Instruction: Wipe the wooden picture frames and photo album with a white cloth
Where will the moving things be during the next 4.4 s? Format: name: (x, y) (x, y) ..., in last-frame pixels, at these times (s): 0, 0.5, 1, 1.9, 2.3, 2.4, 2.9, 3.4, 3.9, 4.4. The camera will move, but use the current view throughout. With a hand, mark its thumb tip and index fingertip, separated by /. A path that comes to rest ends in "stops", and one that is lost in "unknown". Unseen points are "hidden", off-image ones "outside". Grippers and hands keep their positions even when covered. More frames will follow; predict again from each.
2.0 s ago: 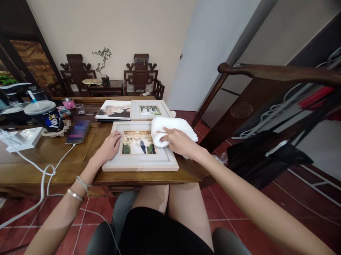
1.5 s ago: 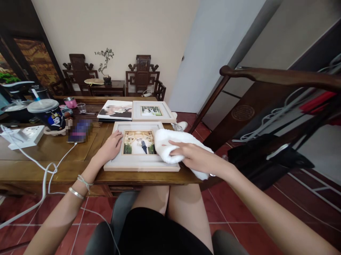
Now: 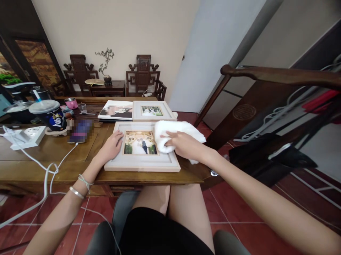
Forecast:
white fluffy cloth: (176, 135) (170, 127) (177, 146) (181, 152) (167, 137) (161, 125) (164, 141) (161, 136) (161, 137) (158, 137)
right hand: (179, 146)/(167, 150) (170, 137)/(157, 134) (184, 155)/(169, 162) (184, 161)/(168, 166) (168, 146)/(154, 144) (161, 137)/(150, 133) (165, 152)/(152, 152) (162, 148)/(148, 143) (161, 148)/(149, 148) (159, 151)/(144, 145)

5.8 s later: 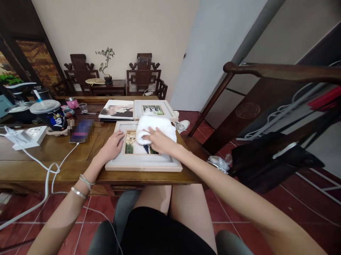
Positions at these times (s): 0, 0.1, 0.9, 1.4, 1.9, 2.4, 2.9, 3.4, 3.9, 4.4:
white fluffy cloth: (155, 130) (156, 136) (155, 124) (155, 151) (149, 127) (142, 152) (139, 130) (150, 150) (158, 151) (137, 149)
left hand: (123, 140)/(126, 136) (123, 140)/(127, 136) (123, 141)/(126, 136) (123, 140)/(126, 136) (123, 140)/(127, 135) (123, 140)/(127, 135) (122, 133)/(124, 125) (125, 138)/(129, 137) (124, 138)/(128, 136) (122, 134)/(125, 131)
right hand: (154, 142)/(141, 138) (157, 149)/(143, 146) (152, 137)/(141, 132) (159, 163)/(141, 163) (149, 140)/(135, 136) (151, 165)/(130, 166) (134, 143)/(121, 141) (153, 162)/(138, 167) (158, 163)/(146, 166) (135, 165)/(121, 162)

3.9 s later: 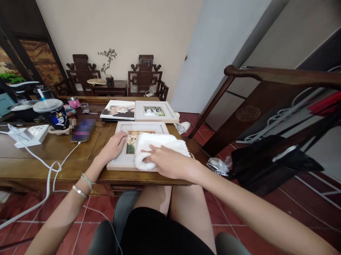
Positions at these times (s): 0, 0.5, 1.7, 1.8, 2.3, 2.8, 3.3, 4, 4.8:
white fluffy cloth: (159, 151) (138, 149) (175, 152) (177, 150) (160, 122) (149, 122) (175, 137) (159, 121) (153, 140)
right hand: (159, 163)/(147, 166) (136, 165)/(122, 162) (175, 168)/(157, 167) (184, 165)/(167, 166) (160, 135)/(148, 129) (148, 132)/(142, 132) (181, 148)/(167, 151) (161, 134)/(148, 129) (152, 154)/(137, 147)

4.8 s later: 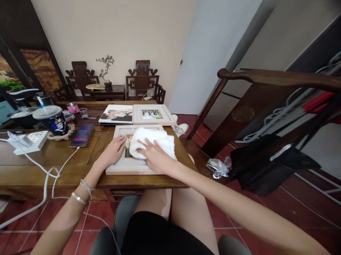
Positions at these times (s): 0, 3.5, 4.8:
white fluffy cloth: (151, 143) (183, 152) (183, 152)
wooden frame with golden-toned wedding photo: (142, 148) (186, 99) hidden
wooden frame with green garden wedding photo: (152, 114) (153, 111) (131, 148)
left hand: (126, 145)/(128, 139) (151, 113)/(150, 114) (109, 169)/(105, 163)
right hand: (151, 158)/(136, 150) (210, 110)/(212, 103) unknown

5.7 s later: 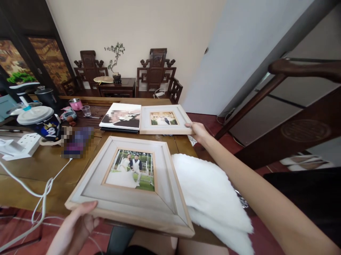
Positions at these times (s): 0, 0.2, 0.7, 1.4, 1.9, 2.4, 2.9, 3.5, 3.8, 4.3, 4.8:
white fluffy cloth: (209, 196) (209, 196) (209, 196) (255, 196) (215, 190) (198, 149) (173, 148) (176, 162) (186, 208) (135, 140) (182, 146)
wooden frame with green garden wedding photo: (131, 174) (130, 173) (133, 168) (139, 169) (146, 175) (146, 179) stops
left hand: (101, 202)/(99, 186) (96, 200)/(95, 185) (97, 195)/(92, 189) (106, 193)/(106, 189) (109, 209)/(109, 207) (104, 189)/(104, 180) (115, 170)/(125, 160) (122, 170)/(124, 156) (121, 167)/(124, 159) (118, 168)/(126, 156) (115, 171)/(125, 154)

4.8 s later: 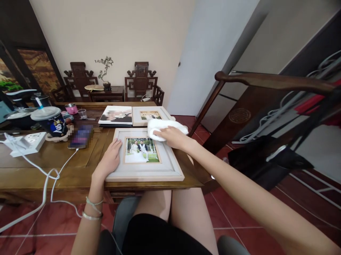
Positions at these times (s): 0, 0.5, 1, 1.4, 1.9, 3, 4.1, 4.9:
white fluffy cloth: (165, 129) (180, 162) (142, 161) (169, 150) (158, 133) (160, 140) (163, 148) (156, 133)
left hand: (117, 154)/(124, 142) (121, 150)/(124, 142) (119, 149)/(124, 143) (121, 150)/(124, 142) (119, 150)/(123, 142) (120, 150)/(123, 142) (122, 150)/(124, 142) (123, 150)/(124, 142)
right hand: (169, 136)/(155, 137) (193, 176)/(168, 175) (144, 177)/(127, 177) (190, 162)/(170, 160) (160, 145)/(147, 140) (163, 152)/(147, 147) (168, 162)/(149, 160) (157, 145)/(143, 139)

